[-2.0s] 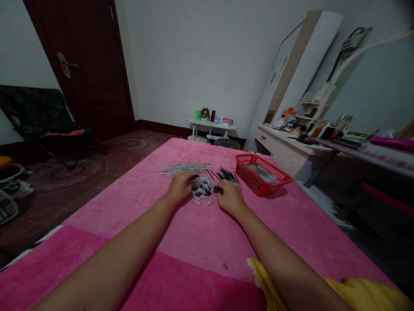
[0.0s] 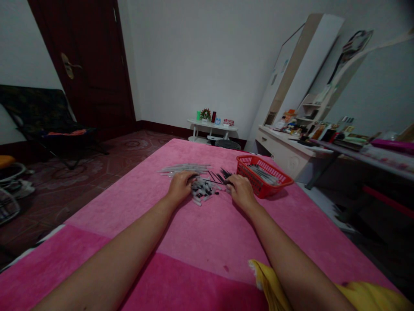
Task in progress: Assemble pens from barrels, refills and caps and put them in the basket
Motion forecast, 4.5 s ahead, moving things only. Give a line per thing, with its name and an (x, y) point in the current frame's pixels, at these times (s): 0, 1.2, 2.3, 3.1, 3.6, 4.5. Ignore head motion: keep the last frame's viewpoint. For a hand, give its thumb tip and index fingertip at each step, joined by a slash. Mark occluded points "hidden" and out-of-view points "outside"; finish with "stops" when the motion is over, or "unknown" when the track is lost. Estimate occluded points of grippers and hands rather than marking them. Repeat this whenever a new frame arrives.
translucent grey pen barrel: (195, 176) (201, 179) (187, 175) (203, 180) stops
left hand: (194, 179)/(200, 175) (200, 183)/(205, 179) (190, 174)/(193, 169) (201, 182)/(205, 179) (204, 184)/(208, 182) (203, 185)/(208, 182)
right hand: (229, 185)/(225, 184) (222, 180)/(217, 178) (225, 180)/(226, 176) (215, 186)/(213, 185) (214, 185)/(211, 183) (213, 184)/(210, 183)

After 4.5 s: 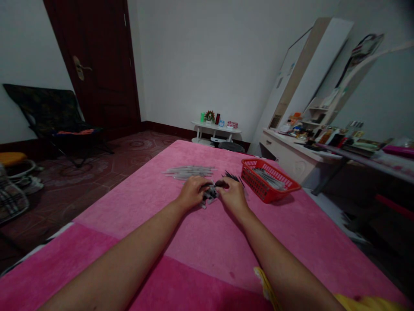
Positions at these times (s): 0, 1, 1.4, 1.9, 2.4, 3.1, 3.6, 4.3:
translucent grey pen barrel: (210, 184) (213, 183) (213, 182) (212, 183) (213, 183) (212, 184) (211, 183) (202, 174)
left hand: (209, 188)/(213, 185) (210, 188)/(215, 186) (208, 187)/(215, 184) (208, 187)/(214, 185) (208, 188)/(215, 186) (209, 189)/(215, 187) (206, 185)/(212, 182) (198, 177)/(204, 172)
right hand: (219, 187)/(215, 186) (218, 182)/(218, 192) (217, 183)/(217, 192) (216, 185)/(217, 188) (217, 184)/(218, 192) (216, 186)/(217, 195) (215, 188)/(214, 194) (219, 190)/(215, 184)

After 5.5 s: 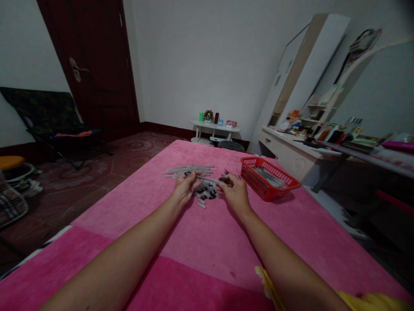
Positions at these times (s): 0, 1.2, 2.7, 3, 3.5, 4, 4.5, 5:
translucent grey pen barrel: (203, 178) (275, 161) hidden hidden hidden hidden hidden hidden
translucent pen cap: (217, 181) (283, 163) hidden hidden hidden hidden hidden hidden
black pen refill: hidden hidden hidden (235, 181) (224, 180) (222, 184) hidden hidden
right hand: (218, 183)/(219, 182) (277, 163)/(279, 162) (245, 194)/(245, 192) (247, 184)/(245, 183) (241, 186)/(238, 184) (240, 185)/(239, 183) (231, 186)/(230, 183) (217, 196)/(215, 194)

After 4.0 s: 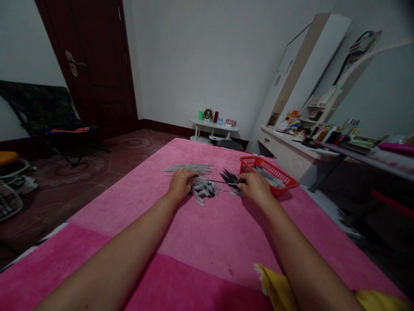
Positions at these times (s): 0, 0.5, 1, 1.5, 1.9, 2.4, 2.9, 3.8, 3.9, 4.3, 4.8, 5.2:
translucent grey pen barrel: (195, 178) (189, 172) (188, 171) (191, 174) (193, 175) (202, 179) (203, 179) (209, 181) stops
small black pen tip: hidden hidden hidden (213, 195) (215, 191) (220, 181) (222, 180) (218, 182) (218, 183) hidden hidden hidden
left hand: (194, 178)/(199, 176) (191, 172)/(194, 169) (190, 171)/(192, 168) (193, 173)/(196, 170) (195, 175)/(198, 172) (202, 180)/(206, 178) (203, 181)/(206, 179) (204, 183)/(208, 181) (204, 184)/(208, 181) stops
right hand: (239, 184)/(237, 182) (230, 184)/(229, 182) (216, 194)/(214, 192) (214, 198)/(214, 194) (216, 192)/(214, 190) (220, 182)/(222, 181) (222, 181)/(223, 179) (221, 184)/(219, 181) (221, 183)/(219, 181) (220, 182)/(220, 184) (219, 181)/(220, 187) (220, 182)/(220, 190)

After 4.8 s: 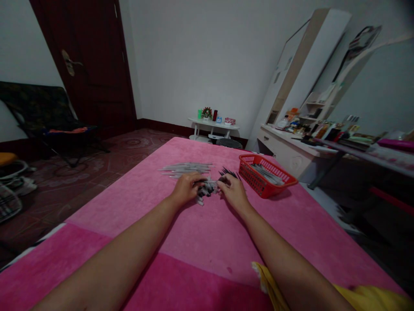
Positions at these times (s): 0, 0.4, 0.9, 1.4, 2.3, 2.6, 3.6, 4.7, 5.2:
translucent grey pen barrel: (210, 181) (210, 181) (210, 181) (210, 181) (207, 180) (198, 170) (170, 163) (194, 171) (192, 171)
small black pen tip: hidden hidden hidden hidden (217, 181) (208, 167) (160, 158) (180, 164) (178, 164)
translucent pen cap: hidden hidden hidden hidden hidden hidden (231, 189) (215, 183) (219, 180)
left hand: (203, 183)/(208, 181) (204, 184)/(209, 182) (204, 184)/(209, 182) (204, 184)/(210, 183) (203, 183)/(208, 180) (196, 174)/(200, 170) (178, 161)/(172, 164) (200, 168)/(195, 168) (198, 167)/(194, 168)
right hand: (218, 180)/(219, 186) (218, 180)/(219, 188) (218, 181)/(220, 187) (219, 182)/(220, 189) (232, 188)/(234, 187) (229, 188)/(232, 186) (233, 188)/(234, 186) (218, 185)/(214, 182) (218, 179)/(219, 179)

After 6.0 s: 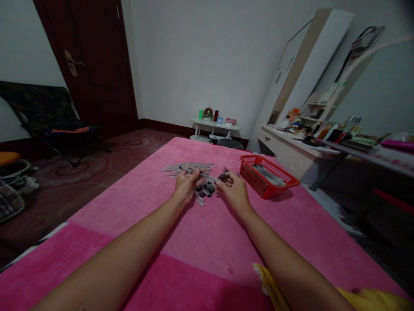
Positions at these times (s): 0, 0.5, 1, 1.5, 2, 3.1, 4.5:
translucent grey pen barrel: (198, 174) (203, 177) (202, 175) (267, 159) hidden hidden hidden
translucent pen cap: (216, 180) (218, 182) (219, 183) (275, 163) hidden hidden hidden
left hand: (201, 169)/(195, 170) (205, 171)/(197, 173) (206, 173)/(199, 172) (187, 168)/(188, 167) (187, 179)/(189, 177) (190, 181)/(195, 176) (190, 178)/(195, 175)
right hand: (216, 181)/(219, 179) (217, 183)/(219, 183) (219, 183)/(220, 183) (270, 163)/(273, 163) (271, 168)/(270, 167) (232, 188)/(231, 186) (231, 186)/(229, 185)

